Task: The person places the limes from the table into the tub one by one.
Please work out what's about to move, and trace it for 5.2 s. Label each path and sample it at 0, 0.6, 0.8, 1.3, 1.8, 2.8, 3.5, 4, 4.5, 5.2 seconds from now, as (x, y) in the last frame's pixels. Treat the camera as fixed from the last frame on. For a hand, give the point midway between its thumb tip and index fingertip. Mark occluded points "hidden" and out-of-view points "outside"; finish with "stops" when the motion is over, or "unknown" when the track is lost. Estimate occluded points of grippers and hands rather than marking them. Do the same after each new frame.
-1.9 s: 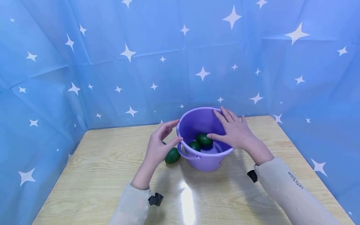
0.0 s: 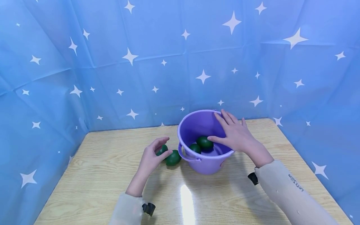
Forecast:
left hand: (175, 144) (175, 147) (175, 148) (176, 150) (177, 152) (178, 153) (179, 154) stops

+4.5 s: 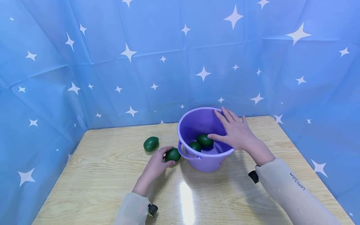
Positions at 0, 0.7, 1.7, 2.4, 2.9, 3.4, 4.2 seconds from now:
green lime: (173, 155) (173, 155) (171, 155) (169, 153) (166, 153) (165, 152) (163, 147)
left hand: (178, 154) (179, 154) (176, 154) (173, 153) (170, 152) (169, 150) (167, 146)

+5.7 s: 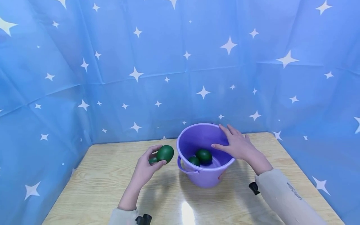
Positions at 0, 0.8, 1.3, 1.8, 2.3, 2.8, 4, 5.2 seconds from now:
green lime: (165, 154) (167, 152) (167, 152) (167, 151) (168, 151) (168, 150) (173, 150) (176, 149)
left hand: (169, 154) (170, 152) (170, 152) (170, 151) (171, 151) (171, 151) (176, 150) (180, 150)

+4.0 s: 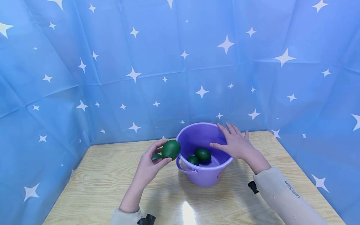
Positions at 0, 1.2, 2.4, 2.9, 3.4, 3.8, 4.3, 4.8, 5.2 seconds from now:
green lime: (171, 149) (175, 149) (179, 148) (182, 148) (183, 146) (186, 145) (188, 144) (189, 143) (191, 143)
left hand: (174, 150) (179, 149) (182, 148) (183, 147) (184, 147) (187, 146) (188, 145) (191, 144) (193, 143)

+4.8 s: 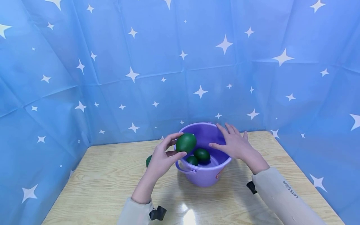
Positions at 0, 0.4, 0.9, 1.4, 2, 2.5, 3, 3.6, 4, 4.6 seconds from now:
green lime: (186, 143) (188, 143) (211, 160) stops
left hand: (189, 144) (192, 143) (191, 141) (189, 142) (185, 142) (183, 143) (180, 143) (178, 144) (177, 145) (176, 146)

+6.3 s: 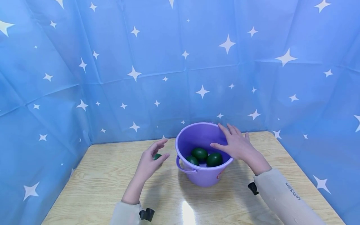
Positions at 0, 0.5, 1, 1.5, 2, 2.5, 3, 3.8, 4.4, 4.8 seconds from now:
left hand: (172, 147) (170, 147) (166, 148) (164, 151) (161, 155) (160, 157) stops

